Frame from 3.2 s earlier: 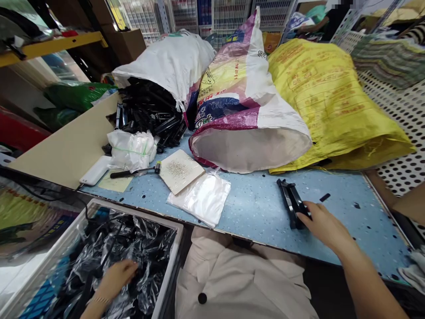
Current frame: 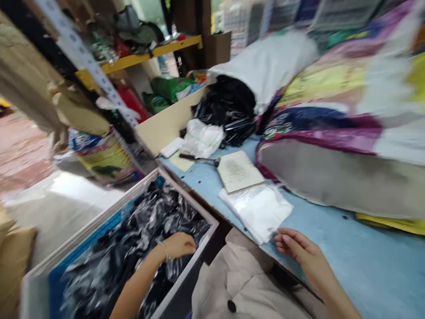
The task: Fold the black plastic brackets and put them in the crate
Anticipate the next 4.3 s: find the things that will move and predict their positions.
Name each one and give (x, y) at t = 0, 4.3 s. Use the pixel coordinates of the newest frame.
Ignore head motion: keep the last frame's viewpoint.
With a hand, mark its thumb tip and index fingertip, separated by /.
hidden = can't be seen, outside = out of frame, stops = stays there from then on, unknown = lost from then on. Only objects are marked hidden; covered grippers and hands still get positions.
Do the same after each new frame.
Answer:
purple, yellow and white woven sack: (352, 120) outside

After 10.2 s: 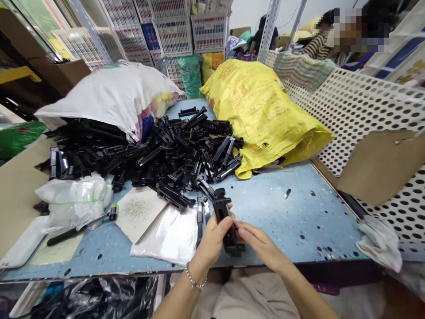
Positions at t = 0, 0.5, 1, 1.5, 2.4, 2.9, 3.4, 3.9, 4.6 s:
black plastic bracket: (226, 222) (225, 229) (225, 225) (230, 241) (241, 252) (248, 286) (249, 273) (243, 239) (243, 239)
black plastic bracket: (207, 190) (207, 190) (207, 190) (207, 190) (220, 194) (236, 204) (218, 217) (235, 240) (215, 233)
left hand: (232, 217)/(233, 208) (230, 213)/(231, 213) (235, 225)/(228, 214) (233, 213)/(240, 221) (246, 235)/(240, 221) (238, 206)/(238, 201) (217, 210)/(222, 209) (237, 230)/(239, 230) (228, 237)/(224, 223)
right hand: (241, 229)/(232, 239) (242, 228)/(236, 229) (241, 242)/(235, 248) (241, 267)/(240, 256) (229, 193)/(231, 197) (246, 210)/(241, 216) (262, 269)/(251, 256) (258, 231)/(255, 211) (235, 259)/(230, 266)

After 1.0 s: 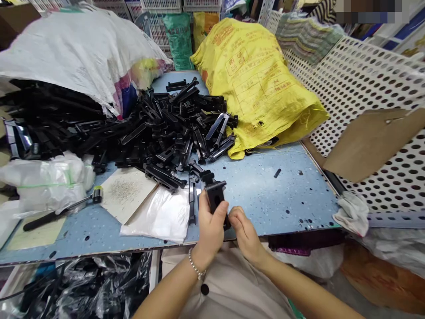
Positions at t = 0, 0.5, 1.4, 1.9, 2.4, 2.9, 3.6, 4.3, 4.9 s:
black plastic bracket: (218, 204) (223, 219) (233, 228) (239, 257) (241, 247) (238, 218) (238, 218) (248, 207) (249, 204)
black plastic bracket: (201, 172) (201, 172) (213, 174) (230, 183) (211, 196) (230, 218) (208, 212) (236, 215) hidden
black plastic bracket: (195, 200) (195, 200) (195, 200) (195, 200) (195, 200) (195, 200) (195, 200) (195, 200) (215, 215)
left hand: (228, 204)/(221, 194) (227, 192)/(233, 200) (238, 213)/(232, 200) (232, 186)/(231, 181) (210, 190)/(215, 189) (230, 208)/(232, 208) (222, 216)/(217, 202) (228, 205)/(226, 186) (213, 206)/(215, 192)
right hand: (234, 219)/(227, 225) (233, 242)/(232, 232) (222, 173)/(224, 178) (239, 189)/(233, 195) (252, 242)/(242, 231) (250, 208)/(248, 190) (227, 235)/(223, 241) (250, 206)/(242, 195) (220, 199)/(219, 178)

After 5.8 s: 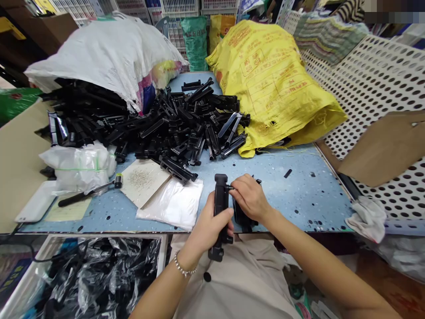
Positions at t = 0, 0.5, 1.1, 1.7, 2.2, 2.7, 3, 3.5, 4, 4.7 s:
black plastic bracket: (260, 191) (260, 191) (260, 191) (260, 191) (260, 191) (260, 191) (260, 191) (260, 191) (260, 191) (271, 197)
black plastic bracket: hidden (243, 196) (243, 196) (243, 196) (243, 196) (243, 196) (243, 196) (243, 196) (243, 196) (256, 201)
black plastic bracket: (220, 216) (211, 201) (251, 200) stops
black plastic bracket: (233, 146) (233, 146) (237, 151) (231, 205) (200, 194) (235, 200) stops
black plastic bracket: hidden hidden hidden (237, 148) (237, 148) (247, 158) (221, 181) (216, 198) (203, 194) (218, 196)
left hand: (233, 209)/(227, 197) (215, 192)/(213, 186) (220, 191)/(215, 179) (236, 194)/(237, 192) (209, 189)/(200, 181) (216, 189)/(213, 178) (233, 187)/(229, 177) (229, 201)/(217, 175) (213, 188)/(204, 171) (219, 195)/(217, 183)
right hand: (230, 193)/(228, 191) (217, 212)/(219, 214) (247, 156)/(249, 155) (238, 178)/(233, 177) (219, 207)/(220, 207) (243, 151)/(240, 140) (230, 187)/(223, 164) (230, 184)/(227, 174) (220, 223)/(221, 216) (253, 194)/(251, 182)

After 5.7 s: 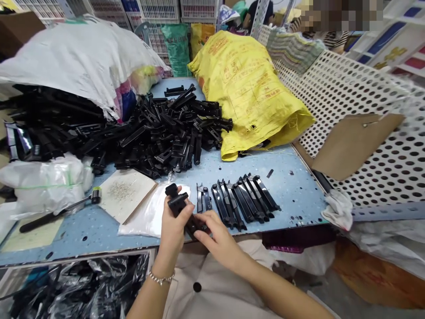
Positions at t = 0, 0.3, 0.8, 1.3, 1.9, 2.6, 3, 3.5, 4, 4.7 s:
black plastic bracket: (251, 198) (251, 198) (251, 198) (248, 198) (254, 189) (257, 193) stops
black plastic bracket: (203, 199) (203, 199) (203, 199) (203, 199) (203, 199) (203, 199) (203, 199) (187, 216) (166, 219) (184, 206)
black plastic bracket: (183, 209) (182, 205) (149, 186) (149, 176) (146, 167) (148, 173) (150, 177) stops
left hand: (194, 206)/(182, 191) (193, 212)/(185, 200) (164, 186)/(155, 184) (161, 179)/(149, 173) (157, 170)/(142, 164) unknown
right hand: (196, 237)/(191, 219) (190, 235)/(189, 220) (228, 206)/(225, 196) (252, 203)/(260, 189) (256, 194)/(262, 183) (255, 202)/(250, 188) unknown

